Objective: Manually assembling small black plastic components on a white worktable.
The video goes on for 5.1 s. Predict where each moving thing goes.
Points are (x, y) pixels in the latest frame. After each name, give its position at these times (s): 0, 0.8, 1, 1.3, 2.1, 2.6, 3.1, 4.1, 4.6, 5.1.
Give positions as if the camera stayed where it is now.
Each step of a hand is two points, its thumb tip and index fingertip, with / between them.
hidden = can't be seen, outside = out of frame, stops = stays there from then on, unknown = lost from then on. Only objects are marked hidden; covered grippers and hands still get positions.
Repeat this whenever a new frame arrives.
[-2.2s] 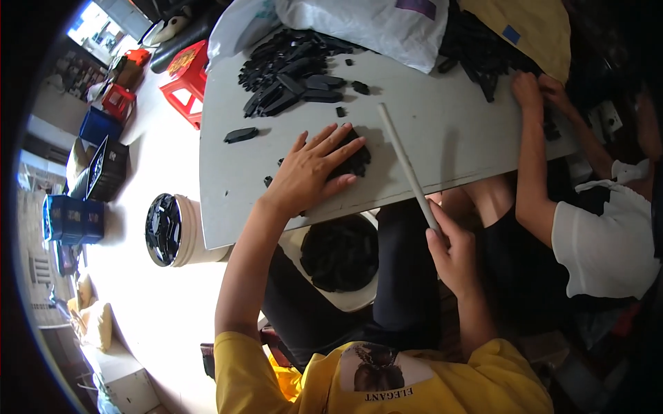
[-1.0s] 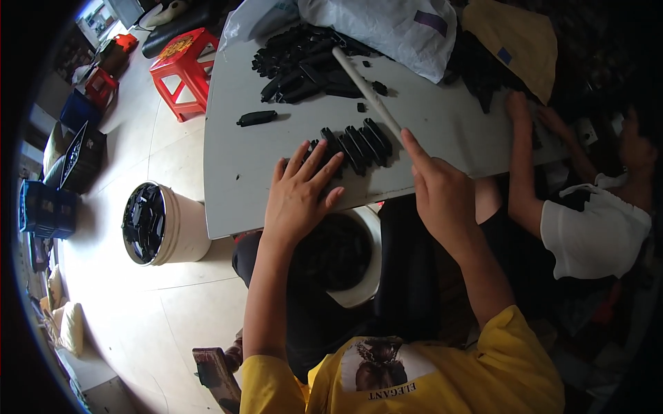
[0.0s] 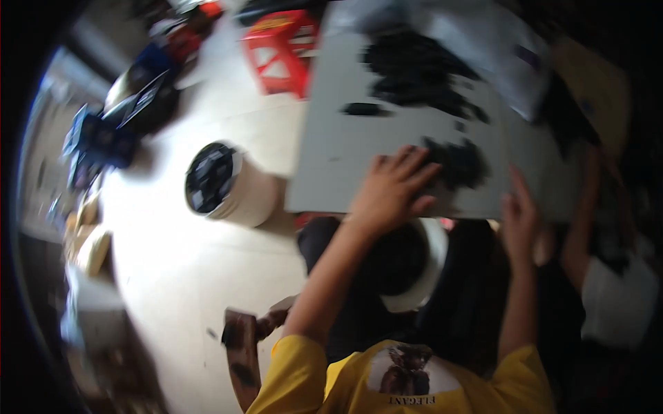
white rod: (508, 155) (522, 145) (505, 138) (514, 138) (526, 141) (517, 150) (507, 136) (470, 110) (446, 122) (462, 155)
left hand: (431, 199)/(436, 163) (176, 172)/(155, 173) (199, 178)/(175, 177) (296, 153)/(271, 127) (331, 144)/(321, 154) (319, 145)/(311, 153) (295, 150)/(289, 158) (425, 195)/(434, 158) (418, 186)/(422, 166) (405, 182)/(410, 174)
right hand: (509, 197)/(514, 168) (516, 186)/(517, 168) (508, 184)/(510, 164) (510, 189)/(515, 164) (518, 173)/(520, 157) (509, 175)/(518, 160) (502, 182)/(507, 168) (484, 205)/(487, 162) (480, 207)/(470, 164) (480, 230)/(481, 192)

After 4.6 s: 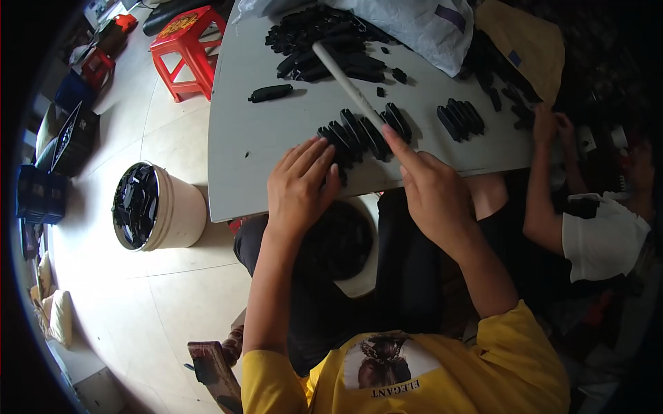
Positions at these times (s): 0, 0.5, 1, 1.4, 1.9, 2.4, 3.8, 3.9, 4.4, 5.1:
white rod: (352, 90) (377, 121) (341, 124) (345, 80) (342, 128) (332, 129) (392, 236) (389, 234) (405, 235) (413, 153)
left hand: (335, 166)/(335, 144) (320, 165)/(323, 155) (325, 166)/(325, 159) (324, 170)/(321, 168) (327, 183)/(323, 176) (335, 187)/(331, 175) (279, 170)/(284, 180) (278, 169)/(282, 181) (276, 144)/(287, 158) (353, 168)/(359, 138)
right hand: (409, 170)/(388, 128) (415, 195)/(406, 155) (400, 183)/(378, 147) (401, 175)/(384, 131) (398, 196)/(379, 157) (388, 202)/(366, 164) (403, 271)/(403, 271) (401, 273)/(401, 271) (411, 272)/(416, 279) (449, 206)/(444, 173)

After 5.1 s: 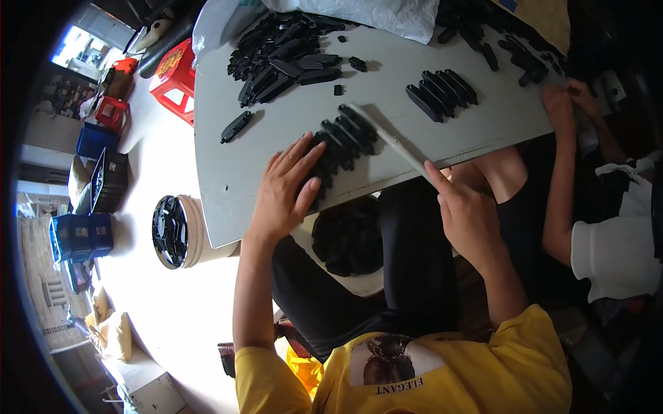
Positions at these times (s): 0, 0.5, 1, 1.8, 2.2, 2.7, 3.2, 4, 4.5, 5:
white rod: (394, 145) (445, 179) (477, 167) (339, 120) (317, 127) (303, 133) (284, 101) (301, 160) (383, 148) (413, 225)
short row of black plastic parts: (441, 94) (441, 94) (390, 120) (334, 151) (332, 148) (328, 152) (325, 157) (329, 157) (330, 160) hidden
left hand: (319, 181)/(323, 146) (374, 163)/(380, 142) (416, 156)/(428, 116) (339, 183)/(333, 146) (334, 184)/(328, 157) (319, 185)/(314, 172) (311, 187)/(308, 181) (312, 191)/(311, 195) (299, 169)/(301, 151) (247, 178)/(287, 177)
right hand: (446, 198)/(433, 162) (463, 241)/(464, 210) (479, 230)/(484, 202) (412, 166)/(374, 133) (398, 171)/(357, 142) (383, 171)/(341, 141) (374, 175)/(335, 139) (377, 198)/(341, 172) (432, 188)/(415, 160) (447, 255)/(450, 249)

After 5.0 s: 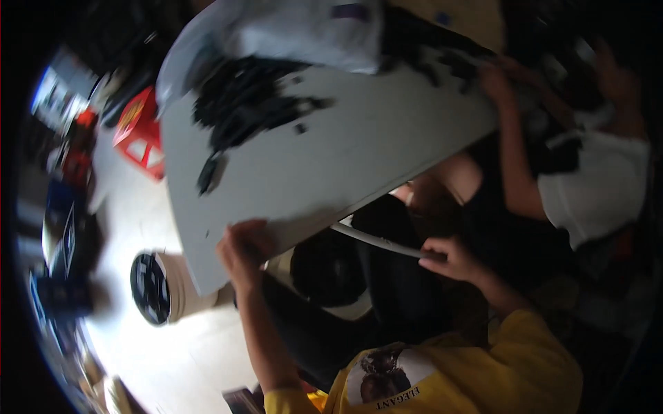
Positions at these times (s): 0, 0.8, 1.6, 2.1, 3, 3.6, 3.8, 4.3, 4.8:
left hand: (222, 224)/(258, 219) (229, 222)/(259, 222) (243, 205)/(268, 212) (179, 145)/(149, 130) (310, 135)/(311, 119) (291, 149)/(282, 142) (282, 169)/(274, 158) (275, 181)/(263, 162) (280, 183)/(264, 156)
right hand: (422, 262)/(423, 257) (446, 286)/(449, 288) (324, 105)/(303, 99) (327, 93)/(319, 86) (322, 90)/(327, 91) (309, 123)/(309, 117) (307, 118)/(314, 113) (297, 122)/(305, 129) (305, 149)/(293, 142)

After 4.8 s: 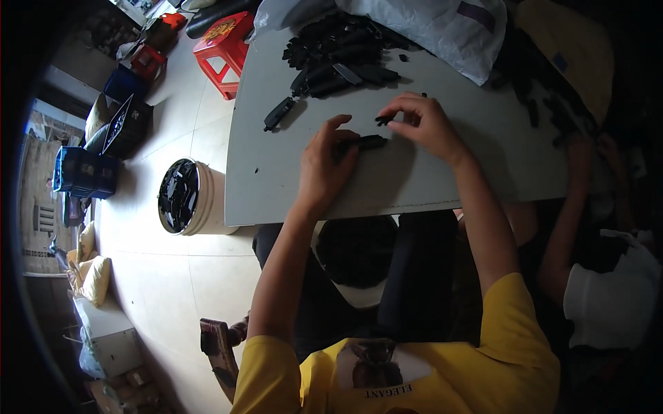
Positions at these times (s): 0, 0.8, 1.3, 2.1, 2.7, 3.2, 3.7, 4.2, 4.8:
oblong black plastic shell: (363, 144) (364, 148) (360, 149) (351, 159) stops
oblong black plastic shell: (279, 113) (279, 113) (279, 113) (316, 126) (347, 132) (345, 133) (352, 135) (353, 145) (356, 146)
small black plastic clip: (383, 120) (370, 142) (368, 146) hidden hidden hidden hidden hidden hidden
small black plastic clip: hidden hidden (403, 106) (399, 105) (361, 128) (359, 128) (362, 127) hidden hidden
left hand: (354, 151)/(349, 118) (356, 156)/(353, 123) (356, 159)/(355, 133) (328, 128)/(326, 117) (345, 141)/(350, 123) (345, 141)/(351, 124) (350, 144)/(355, 126) (358, 155)/(360, 127) (353, 164)/(356, 136)
right hand: (392, 129)/(383, 118) (373, 145)/(372, 142) (373, 140)/(374, 139) (395, 113)/(398, 101) (362, 130)/(365, 122) (366, 132)/(364, 126) (363, 128)/(365, 122) (365, 118)/(364, 120) (364, 130)/(365, 130)

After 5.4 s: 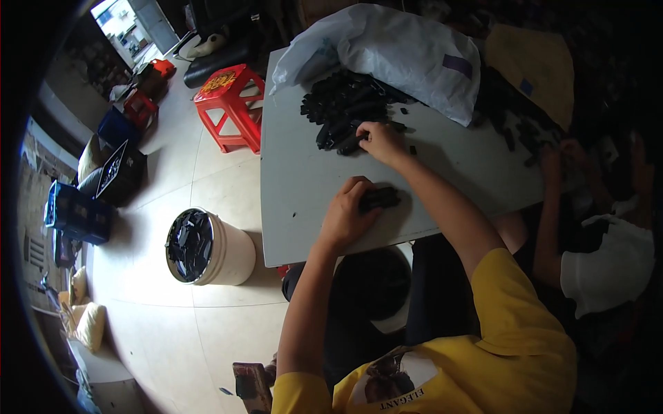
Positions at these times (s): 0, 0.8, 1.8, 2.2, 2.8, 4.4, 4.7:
oblong black plastic shell: (351, 144) (373, 175) (373, 188) stops
left hand: (376, 211)/(373, 187) (369, 210)/(366, 190) (369, 214)/(367, 191) (373, 215)/(373, 187) (375, 216)/(374, 188) (378, 213)/(372, 163) (378, 214)/(373, 163)
right hand: (361, 141)/(360, 136) (383, 178)/(387, 162) (417, 143)/(417, 131) (365, 134)/(369, 117) (397, 127)/(382, 115) (388, 185)/(383, 179) (389, 186)/(384, 180)

